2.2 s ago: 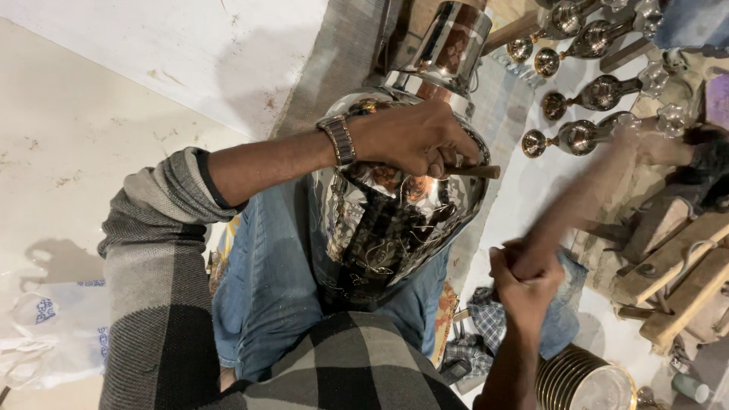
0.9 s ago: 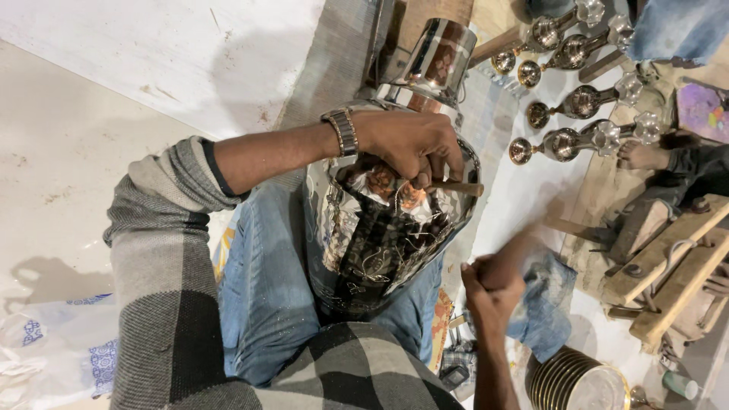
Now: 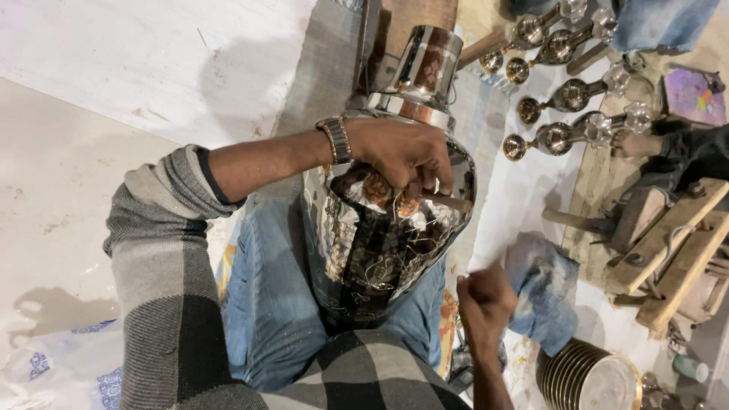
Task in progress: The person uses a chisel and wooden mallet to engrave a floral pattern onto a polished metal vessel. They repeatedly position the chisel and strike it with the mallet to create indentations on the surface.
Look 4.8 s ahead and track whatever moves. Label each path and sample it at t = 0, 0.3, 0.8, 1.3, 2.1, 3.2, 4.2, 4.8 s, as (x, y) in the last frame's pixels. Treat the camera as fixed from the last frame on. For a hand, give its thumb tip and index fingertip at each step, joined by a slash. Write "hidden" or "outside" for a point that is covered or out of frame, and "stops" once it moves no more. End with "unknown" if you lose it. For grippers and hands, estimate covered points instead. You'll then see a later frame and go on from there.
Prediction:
small metal chisel: (439, 199) (433, 205) (431, 205) (425, 209) (421, 216) (408, 215) (450, 200) (438, 220)
wooden stick mallet: (492, 282) (495, 253) (517, 285) (522, 302) (481, 300) (464, 291) (463, 269) (519, 326)
left hand: (414, 190)/(445, 196) (410, 196)/(436, 204) (412, 191)/(441, 207) (408, 188)/(427, 205) (397, 193)/(421, 205) (393, 182)/(414, 209) (429, 191)/(451, 195) (430, 208)/(447, 220)
right hand: (465, 281)/(474, 277) (457, 279)/(467, 273) (461, 279)/(472, 278) (454, 283)/(461, 287) (455, 292)/(467, 292) (450, 296)/(458, 298) (416, 295)/(424, 292) (453, 286)/(463, 291)

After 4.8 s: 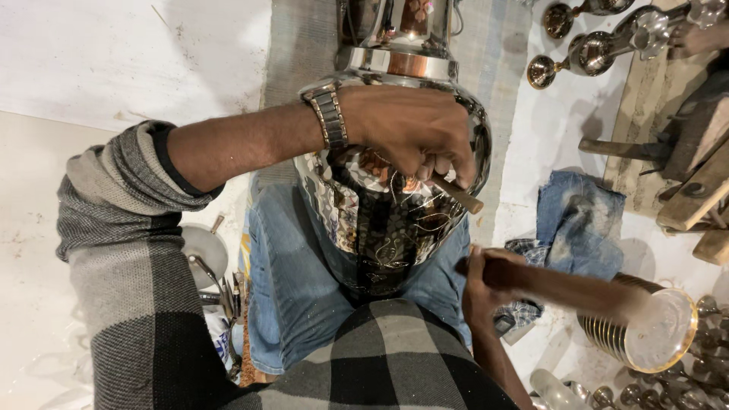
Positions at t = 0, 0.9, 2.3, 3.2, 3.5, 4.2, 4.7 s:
small metal chisel: (449, 188) (444, 185) (439, 168) (439, 152) (433, 149) (426, 133) (422, 139)
wooden stick mallet: (552, 286) (496, 259) (546, 238) (518, 232) (524, 187) (562, 162) (565, 169)
left hand: (437, 175)/(459, 186) (427, 171)/(454, 175) (407, 156)/(444, 163) (393, 142)/(434, 142) (390, 148)/(426, 139) (388, 138)/(421, 126) (393, 146)/(423, 128)
right hand: (475, 250)/(487, 253) (473, 240)/(474, 244) (481, 234)/(487, 239) (490, 221)/(499, 217) (494, 212)/(503, 203) (511, 200)/(518, 196) (511, 185)/(525, 183)

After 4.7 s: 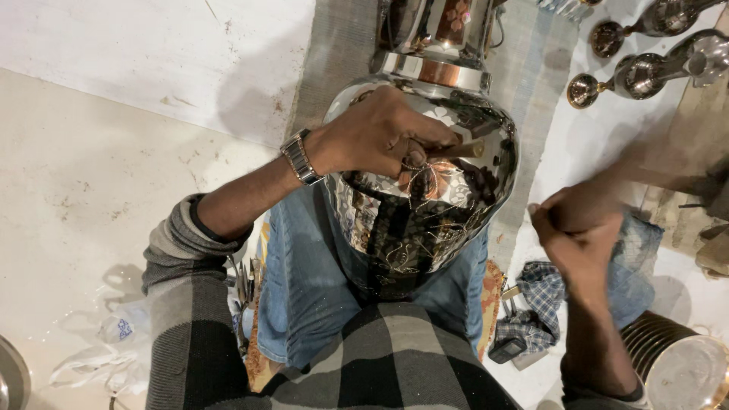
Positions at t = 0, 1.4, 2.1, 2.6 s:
small metal chisel: (448, 151) (421, 148) (276, 242) (338, 267)
wooden stick mallet: (595, 196) (538, 202) (490, 266) (491, 278)
left hand: (418, 156)/(450, 140) (414, 156)/(423, 141) (294, 246)/(283, 235) (349, 277)/(345, 262)
right hand: (535, 206)/(551, 206) (543, 241)/(552, 234) (455, 280)/(456, 279) (456, 293)/(458, 291)

